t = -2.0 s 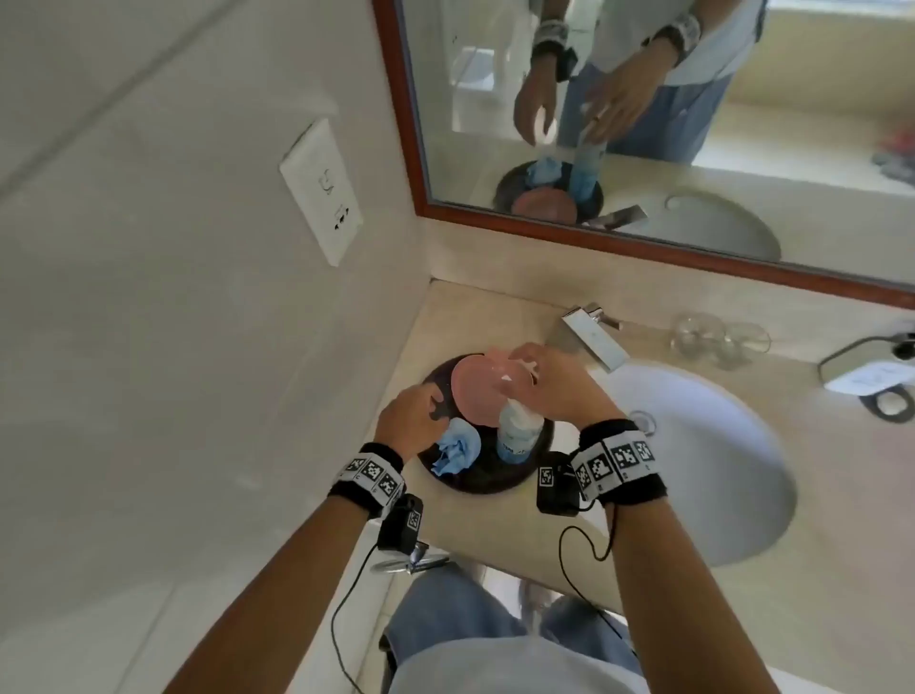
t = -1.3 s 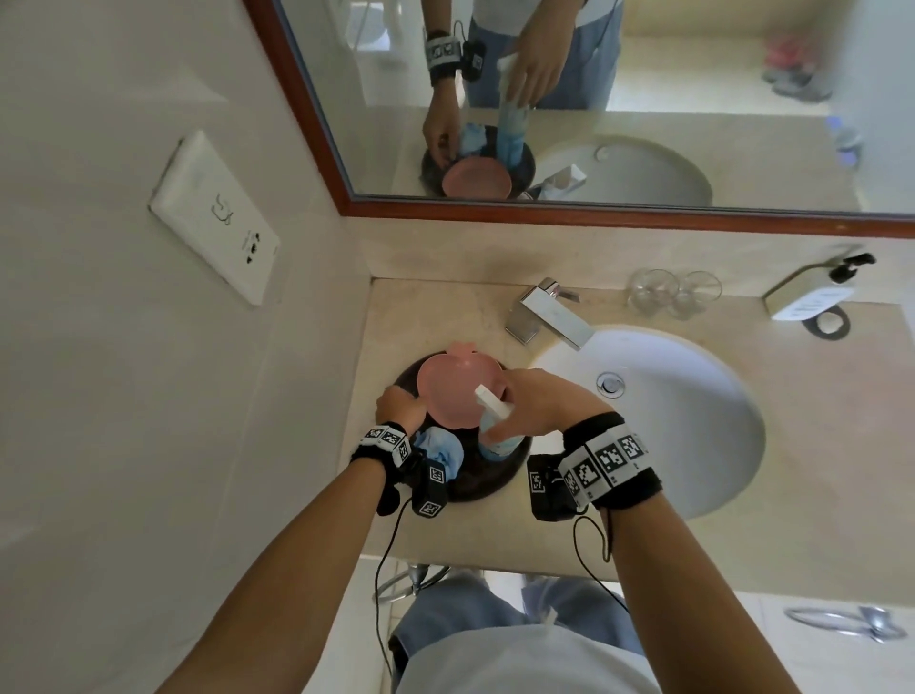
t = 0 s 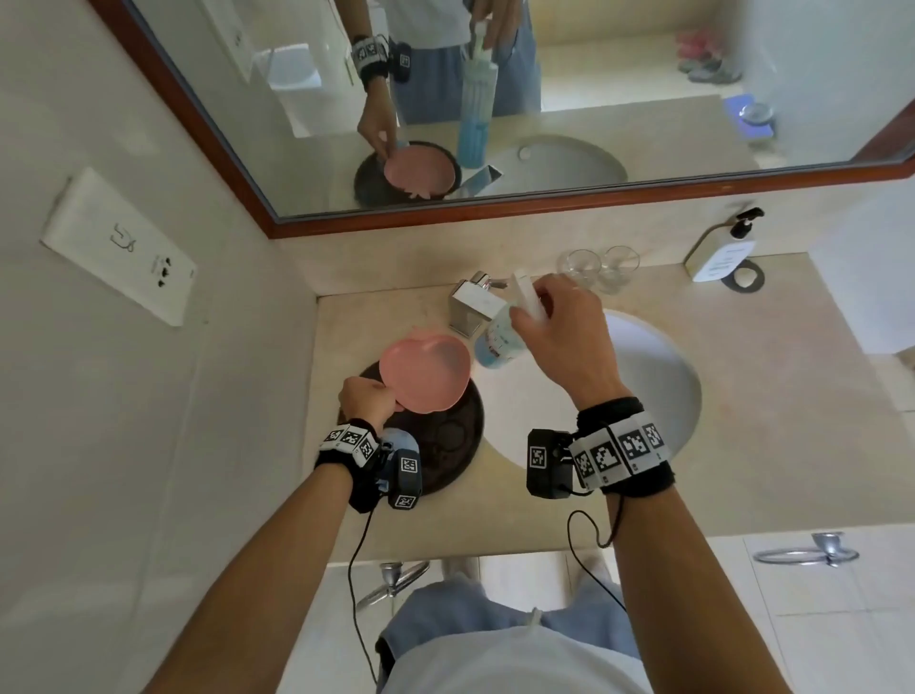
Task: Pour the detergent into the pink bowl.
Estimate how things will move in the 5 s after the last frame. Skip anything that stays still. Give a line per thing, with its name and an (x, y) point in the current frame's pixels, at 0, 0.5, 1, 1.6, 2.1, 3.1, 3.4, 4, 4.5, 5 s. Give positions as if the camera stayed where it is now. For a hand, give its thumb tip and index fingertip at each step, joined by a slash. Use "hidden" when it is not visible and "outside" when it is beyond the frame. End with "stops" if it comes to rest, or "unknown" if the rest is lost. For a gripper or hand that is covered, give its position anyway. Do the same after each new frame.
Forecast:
pink apple-shaped bowl: (425, 372) (551, 356) (662, 350) (754, 347) (770, 366) stops
clear bottle of blue detergent: (500, 339) (755, 357) outside outside outside outside outside outside outside (892, 325)
white trigger spray head: (529, 296) (759, 295) outside outside outside outside outside outside outside outside
left hand: (388, 401)/(398, 402) (509, 389)/(518, 387) (609, 376)/(616, 374) (710, 362)/(721, 365) (735, 383)/(746, 388) outside/(909, 278) outside/(885, 271) (906, 324)/(880, 283) (905, 315)/(869, 284) (895, 317)/(868, 282)
right hand: (516, 308)/(525, 304) (752, 308)/(749, 299) outside outside outside outside outside outside outside outside

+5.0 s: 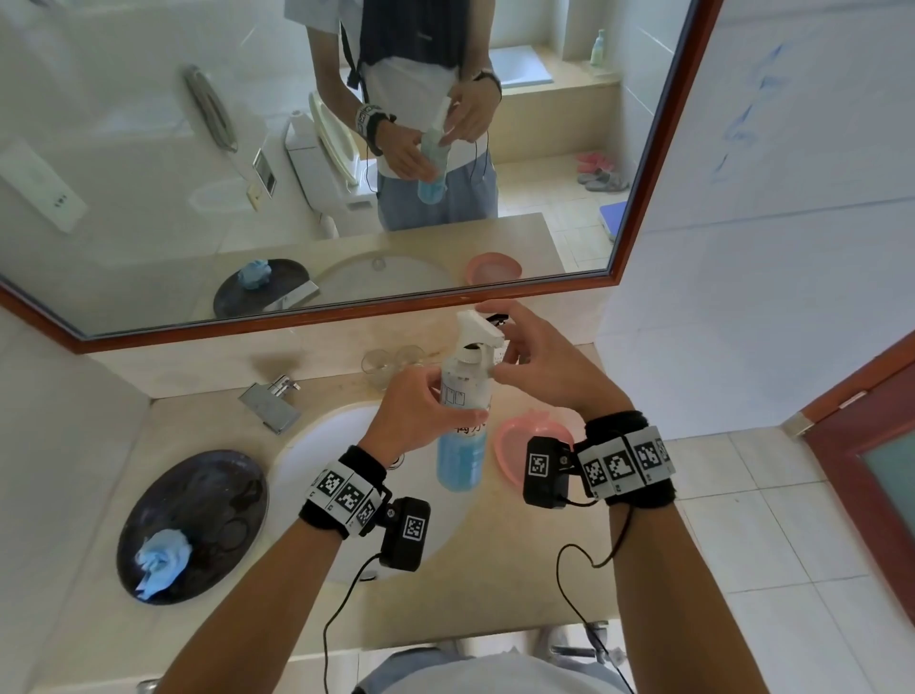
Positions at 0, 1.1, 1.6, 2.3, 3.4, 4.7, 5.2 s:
clear bottle of blue detergent: (462, 422) (474, 428) (486, 445) (490, 456) (489, 464) (479, 459) (459, 450)
white trigger spray head: (479, 331) (681, 291) (680, 345) (676, 338) (669, 340) (614, 325) (586, 303)
left hand: (484, 414)/(473, 383) (503, 434)/(487, 407) (510, 457)/(492, 433) (504, 471)/(486, 446) (489, 486)/(476, 459) (498, 468)/(481, 449) (486, 461)/(465, 441)
right hand: (484, 367)/(478, 311) (651, 299)/(689, 285) (658, 353)/(694, 344) (654, 346)/(689, 334) (646, 350)/(679, 336) (595, 340)/(620, 317) (565, 321)/(592, 295)

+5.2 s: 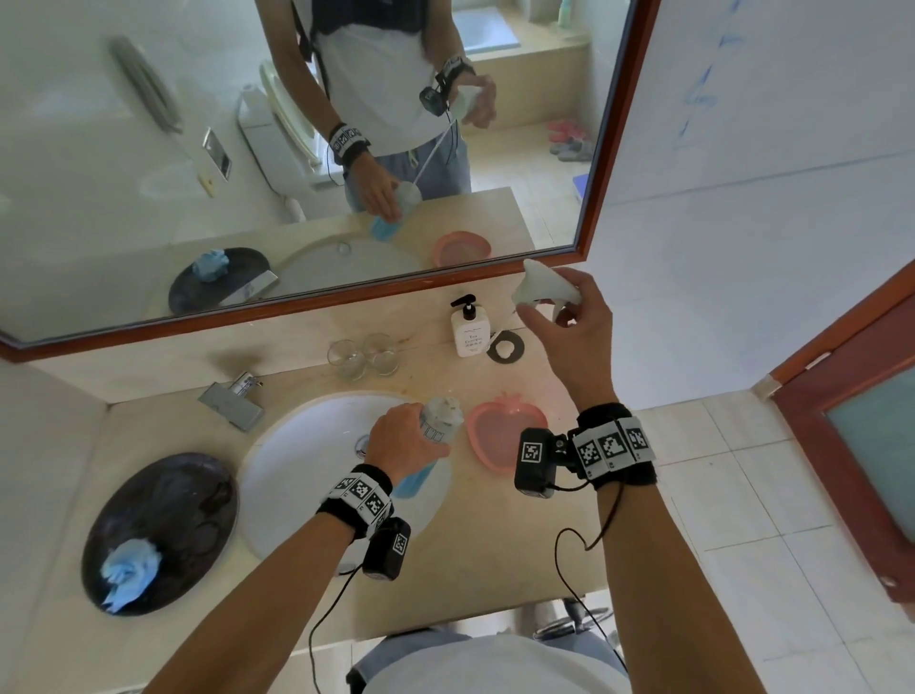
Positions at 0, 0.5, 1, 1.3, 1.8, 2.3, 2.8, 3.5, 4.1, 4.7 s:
clear bottle of blue detergent: (427, 441) (418, 424) (419, 419) (424, 415) (418, 404) (424, 405) (428, 404) (434, 402) (435, 391) (428, 384)
white trigger spray head: (545, 285) (472, 327) (456, 346) (459, 347) (442, 339) (443, 337) (440, 331) (441, 318) (437, 299) (439, 296)
left hand: (455, 450)/(434, 431) (447, 429)/(426, 406) (448, 423)/(426, 396) (452, 418)/(429, 393) (447, 402)/(425, 375) (454, 407)/(434, 374) (453, 405)/(439, 370) (453, 402)/(441, 370) (453, 391)/(440, 358) (449, 381)/(433, 347)
right hand: (524, 305)/(551, 276) (456, 354)/(478, 307) (437, 373)/(457, 316) (435, 366)/(454, 324) (468, 327)/(446, 334) (444, 358)/(446, 338) (448, 349)/(448, 333) (436, 344)/(457, 329) (444, 328)/(447, 316) (452, 326)/(462, 299)

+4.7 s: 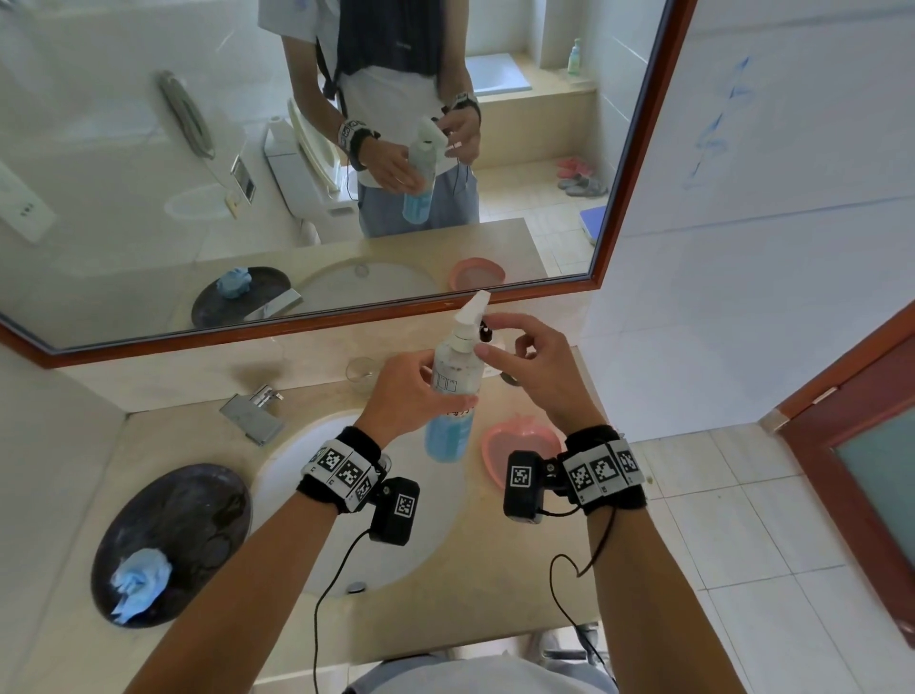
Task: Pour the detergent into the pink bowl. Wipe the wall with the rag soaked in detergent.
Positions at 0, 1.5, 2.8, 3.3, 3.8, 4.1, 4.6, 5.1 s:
clear bottle of blue detergent: (453, 399) (459, 400) (460, 400) (455, 387) (473, 394) (531, 397) (606, 427) (591, 447)
white trigger spray head: (470, 315) (487, 325) (488, 317) (480, 308) (499, 317) (566, 334) (636, 387) (627, 410)
left hand: (475, 396)/(458, 364) (482, 402)/(468, 367) (485, 401)/(471, 362) (482, 389)/(460, 357) (508, 393)/(476, 372) (560, 413)/(517, 357) (503, 450)/(486, 417) (500, 461)/(485, 433)
right hand: (482, 343)/(491, 318) (499, 348)/(488, 327) (476, 348)/(482, 336) (470, 335)/(479, 317) (484, 345)/(501, 333) (549, 361)/(567, 357) (617, 398)/(638, 407) (603, 427)/(630, 423)

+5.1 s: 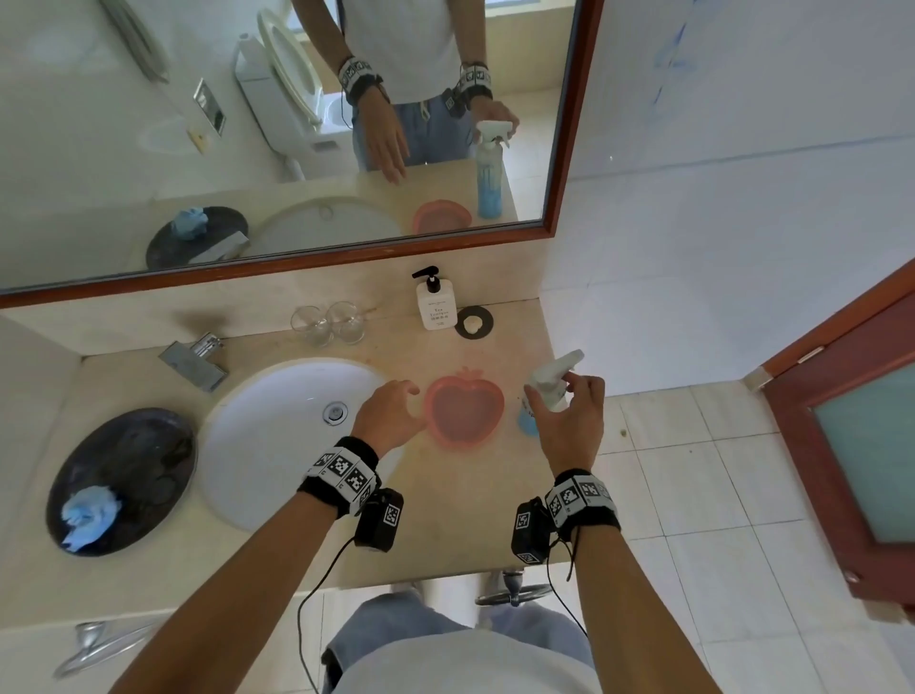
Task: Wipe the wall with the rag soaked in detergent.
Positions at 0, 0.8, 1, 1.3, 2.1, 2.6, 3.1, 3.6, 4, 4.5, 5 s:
clear bottle of blue detergent: (538, 403) (557, 404) stops
light blue rag: (90, 515) (90, 515) (90, 515) (85, 510) (45, 418) (208, 394) (381, 399) (457, 395) (459, 400) (439, 360) (241, 389)
left hand: (425, 417)/(415, 388) (150, 497)/(146, 476) (73, 542)/(69, 520) (85, 533)/(62, 495) (49, 426)/(30, 422) (180, 418)/(178, 379) (346, 416)/(356, 391) (380, 431)/(391, 410) (368, 433)/(380, 414) (380, 389)/(368, 371) (241, 413)/(219, 394)
right hand: (527, 386)/(559, 383) (153, 466)/(167, 411) (73, 495)/(104, 431) (68, 504)/(105, 448) (37, 417)/(78, 411) (196, 383)/(218, 371) (359, 396)/(377, 374) (455, 403)/(456, 384) (460, 403)/(455, 393) (426, 356)/(437, 342) (234, 382)/(242, 368)

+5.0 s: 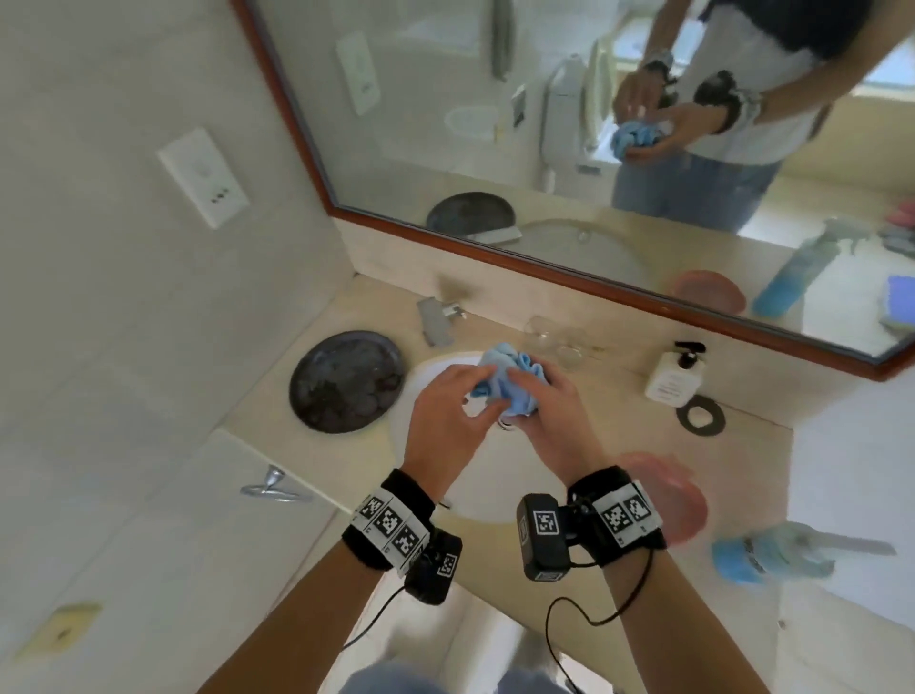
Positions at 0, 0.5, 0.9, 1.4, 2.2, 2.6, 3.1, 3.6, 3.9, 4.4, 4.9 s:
light blue rag: (508, 379) (27, 414) outside hidden hidden hidden hidden hidden hidden hidden hidden
left hand: (503, 402)/(494, 376) (21, 443)/outside outside unknown
right hand: (509, 372)/(511, 360) outside/(38, 381) outside unknown

